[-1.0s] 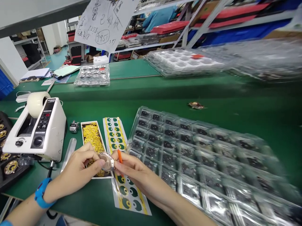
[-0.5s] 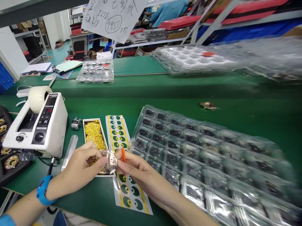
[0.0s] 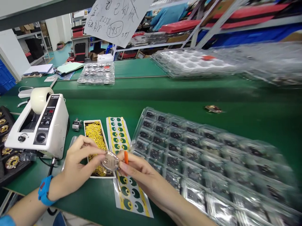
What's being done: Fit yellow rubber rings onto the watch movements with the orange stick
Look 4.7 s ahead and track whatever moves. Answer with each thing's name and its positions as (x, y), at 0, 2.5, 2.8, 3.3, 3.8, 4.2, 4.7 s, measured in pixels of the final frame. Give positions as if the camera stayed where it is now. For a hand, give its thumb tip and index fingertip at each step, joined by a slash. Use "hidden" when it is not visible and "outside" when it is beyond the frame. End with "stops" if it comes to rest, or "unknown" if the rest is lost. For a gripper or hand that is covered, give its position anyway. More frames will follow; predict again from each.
orange plastic stick: (126, 157) (149, 145) (171, 149) (143, 168) (126, 180) (136, 178) (147, 178)
rose-gold watch case: (110, 161) (119, 106) stops
rose-gold watch case: hidden (68, 198) (101, 147) (100, 143) (99, 143) (107, 149) (100, 151)
left hand: (100, 153)/(104, 154) (82, 204)/(105, 206) (106, 144)/(101, 145) (104, 145)/(100, 135) (102, 143)/(101, 135) (110, 150)/(108, 140) (109, 153)/(104, 145)
right hand: (118, 161)/(119, 171) (133, 137)/(137, 156) (170, 135)/(137, 143) (123, 159)/(118, 160) (123, 175)/(108, 163) (120, 163)/(111, 158) (133, 161)/(121, 156)

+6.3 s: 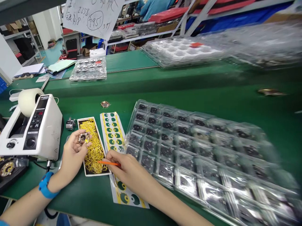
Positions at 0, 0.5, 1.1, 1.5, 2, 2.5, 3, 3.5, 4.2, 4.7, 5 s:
orange plastic stick: (109, 163) (229, 126) (255, 134) (118, 172) (125, 184) (131, 148) (127, 151) (119, 152) (115, 163) (119, 168) (118, 169)
rose-gold watch case: (84, 139) (89, 143) (94, 145) (99, 149) (102, 155) (103, 152) (105, 154) (103, 153) (103, 154) (100, 153) (99, 154)
left hand: (90, 143)/(86, 132) (95, 148)/(91, 137) (101, 152)/(97, 137) (103, 151)/(103, 161) (104, 162)/(99, 169) (105, 159)/(107, 144) (105, 160)/(111, 146) (108, 158)/(107, 149) (98, 153)/(103, 154) (108, 154)/(103, 152) (108, 157)/(107, 152)
right hand: (107, 159)/(112, 168) (210, 127)/(210, 131) (245, 137)/(241, 138) (112, 165)/(99, 159) (118, 172)/(106, 168) (111, 151)/(114, 157) (110, 151)/(111, 159) (108, 150)/(109, 158) (109, 153)/(108, 155) (111, 155)/(104, 154) (111, 157)/(102, 155)

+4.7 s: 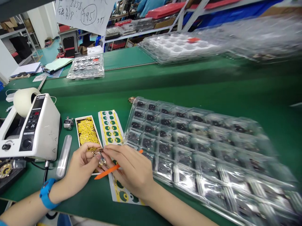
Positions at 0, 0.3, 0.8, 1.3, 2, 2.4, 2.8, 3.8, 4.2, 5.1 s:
orange plastic stick: (117, 167) (116, 168) (114, 167) (113, 167) (114, 165) (114, 171) (130, 171) (125, 153) (124, 162) (124, 159)
rose-gold watch case: (98, 153) (96, 153) (95, 154) (94, 154) (95, 154) (96, 158) (92, 157) (90, 151) (95, 161) (97, 166)
left hand: (105, 154)/(101, 151) (106, 157)/(105, 151) (103, 158)/(105, 154) (101, 158)/(104, 154) (102, 156)/(100, 156) (101, 159)/(98, 159) (98, 154)/(91, 154) (95, 151)/(98, 155) (87, 171)/(98, 159) (23, 161)/(26, 176)
right hand: (109, 154)/(101, 153) (109, 156)/(100, 155) (106, 157)/(100, 156) (105, 157)/(101, 156) (105, 154)/(102, 156) (104, 158)/(100, 157) (111, 156)/(107, 154) (102, 150)/(110, 169) (104, 156)/(112, 169) (108, 162)/(112, 172)

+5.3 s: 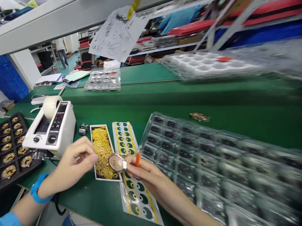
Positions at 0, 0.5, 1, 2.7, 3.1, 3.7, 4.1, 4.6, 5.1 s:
orange plastic stick: (138, 160) (132, 162) (132, 162) (95, 110) (87, 112) (151, 142) (164, 165) (145, 183) (150, 186)
rose-gold watch case: (118, 163) (117, 162) (116, 161) hidden hidden (103, 106) stops
rose-gold watch case: (8, 172) (8, 172) (8, 172) (8, 172) (39, 162) (78, 151) (103, 143) (108, 149) (107, 151)
left hand: (94, 154)/(90, 166) (116, 164)/(109, 173) (114, 164)/(109, 173) (2, 172)/(6, 174) unknown
right hand: (125, 161)/(128, 174) (123, 163)/(128, 177) (123, 163)/(128, 178) (91, 110)/(94, 112) (87, 115)/(89, 115) (140, 137)/(138, 148) (144, 154)/(131, 158) (128, 169)/(114, 162) (129, 170)/(117, 164)

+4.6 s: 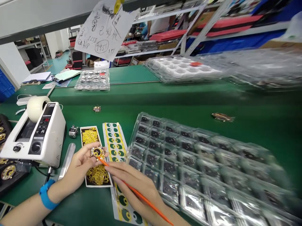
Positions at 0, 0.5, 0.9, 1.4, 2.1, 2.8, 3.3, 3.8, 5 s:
orange plastic stick: (134, 191) (139, 194) (138, 191) (133, 193) (151, 195) (136, 188) (122, 192) (113, 173) (191, 140)
rose-gold watch case: (98, 153) (97, 154) (103, 160) (104, 160) (103, 167) (100, 169) (99, 167) (102, 168) (93, 154)
left hand: (99, 156)/(101, 144) (100, 157)/(102, 145) (105, 163)/(107, 150) (106, 164)/(107, 150) (105, 171)/(110, 159) (110, 173)/(107, 166) (105, 172)/(107, 163) (102, 176)/(110, 157) (96, 152)/(93, 148)
right hand: (117, 175)/(103, 169) (118, 176)/(107, 171) (117, 172)/(106, 167) (113, 171)/(106, 165) (123, 174)/(110, 172) (128, 175)/(115, 170) (110, 174)/(104, 174) (110, 165)/(107, 167) (195, 142)/(186, 139)

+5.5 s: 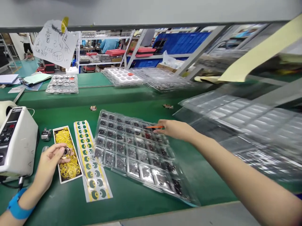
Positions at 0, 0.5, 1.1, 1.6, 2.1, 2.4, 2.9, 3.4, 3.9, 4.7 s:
orange plastic stick: (155, 127) (138, 119) (88, 175) (98, 170) (96, 151) (94, 153) (91, 154) (86, 160) (86, 155) (88, 168)
rose-gold watch case: (65, 151) (68, 153) (71, 158) (74, 159) (77, 155) (77, 157) (76, 156) (74, 157) (73, 159) (72, 160)
dark watch dial: hidden (130, 118) hidden hidden (78, 156) (77, 157) (76, 156) (74, 158) hidden hidden
left hand: (66, 147)/(67, 145) (71, 153)/(72, 145) (76, 156)/(69, 169) (75, 160)/(79, 155) (77, 162)/(79, 147) (78, 163)/(79, 149) (80, 161)/(78, 150) (78, 158)/(76, 153) (77, 158)/(75, 158) (78, 160)/(75, 157)
right hand: (153, 119)/(160, 126) (131, 116)/(129, 120) (80, 173)/(69, 172) (85, 153)/(80, 156) (81, 152)/(81, 158) (81, 152)/(81, 158) (80, 152)/(80, 158) (79, 154)/(79, 160) (77, 155)/(81, 161) (80, 159)/(74, 159)

